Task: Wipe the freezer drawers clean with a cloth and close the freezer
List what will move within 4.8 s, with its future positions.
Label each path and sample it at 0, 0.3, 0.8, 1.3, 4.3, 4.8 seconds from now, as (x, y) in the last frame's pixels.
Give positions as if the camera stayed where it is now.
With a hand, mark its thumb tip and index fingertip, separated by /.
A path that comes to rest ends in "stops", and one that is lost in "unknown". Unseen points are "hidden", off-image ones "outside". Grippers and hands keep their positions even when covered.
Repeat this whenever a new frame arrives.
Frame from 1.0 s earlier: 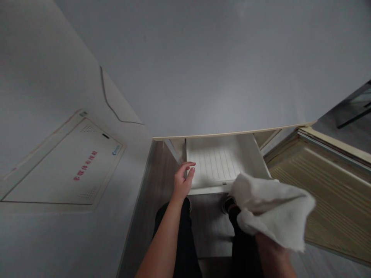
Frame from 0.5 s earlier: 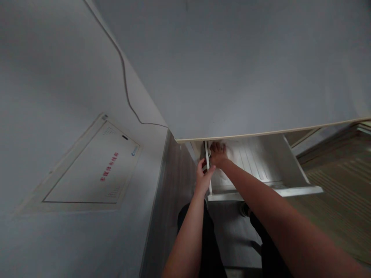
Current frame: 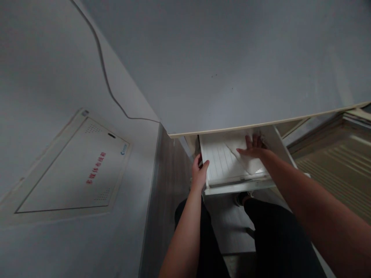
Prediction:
white cleaning cloth: (250, 161) (235, 154) (226, 155) (240, 151) hidden (267, 165)
left hand: (207, 161)/(202, 154) (207, 161)/(202, 153) (208, 160)/(201, 154) (207, 160)/(203, 155) (201, 155)/(202, 157) (201, 155)/(202, 156)
right hand: (237, 149)/(248, 137) (217, 158)/(225, 144) (222, 161)/(229, 141) (233, 173)/(242, 146) unknown

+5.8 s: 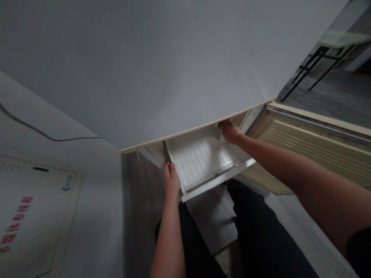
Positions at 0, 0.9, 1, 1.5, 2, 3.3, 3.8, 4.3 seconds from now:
white cleaning cloth: (222, 133) (179, 172) (173, 172) (180, 168) (172, 193) hidden (254, 168) (190, 204)
left hand: (172, 163)/(174, 164) (151, 173)/(167, 171) (144, 176)/(164, 172) (142, 178)/(158, 175) (164, 172)/(168, 170) (184, 175)/(178, 168) stops
right hand: (224, 134)/(216, 125) (170, 195)/(168, 182) (165, 202)/(164, 189) (172, 169)/(173, 149) (181, 208)/(171, 195) unknown

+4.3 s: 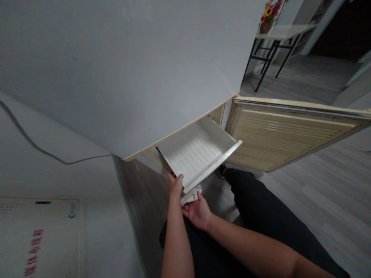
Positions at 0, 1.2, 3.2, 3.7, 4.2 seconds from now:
white cleaning cloth: (192, 196) (204, 175) (205, 159) (222, 148) (221, 152)
white plastic freezer drawer: (197, 153) (194, 152) (186, 133) stops
white plastic freezer drawer: hidden hidden (196, 145) (197, 144) (198, 154)
left hand: (182, 175)/(175, 170) (163, 176)/(166, 174) unknown
right hand: (196, 189)/(181, 190) (204, 168)/(196, 165) (210, 151)/(204, 153) (222, 148)/(215, 148) (215, 150)/(212, 151)

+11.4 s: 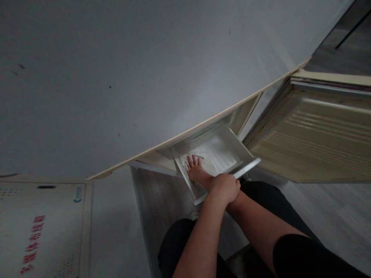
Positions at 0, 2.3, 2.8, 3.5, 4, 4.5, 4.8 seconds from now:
white cleaning cloth: (194, 164) hidden hidden (212, 146) (220, 143) (262, 146) (267, 138)

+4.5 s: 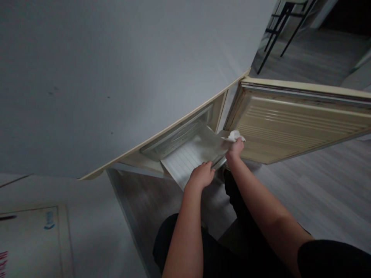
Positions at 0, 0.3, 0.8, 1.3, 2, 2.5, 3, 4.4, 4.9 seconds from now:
white cleaning cloth: (234, 137) (236, 130) (211, 132) (221, 142) (190, 191) (238, 151) hidden hidden hidden
left hand: (213, 170)/(213, 166) (213, 171)/(212, 167) (217, 172)/(214, 167) (215, 175)/(212, 171) (195, 169)/(193, 162) (194, 176)/(192, 169) (206, 173)/(202, 167) (190, 174)/(190, 167) (192, 173)/(189, 165)
right hand: (238, 136)/(230, 135) (227, 135)/(226, 129) (212, 132)/(211, 130) (223, 146)/(221, 145) (189, 204)/(187, 201) (227, 164)/(224, 161) unknown

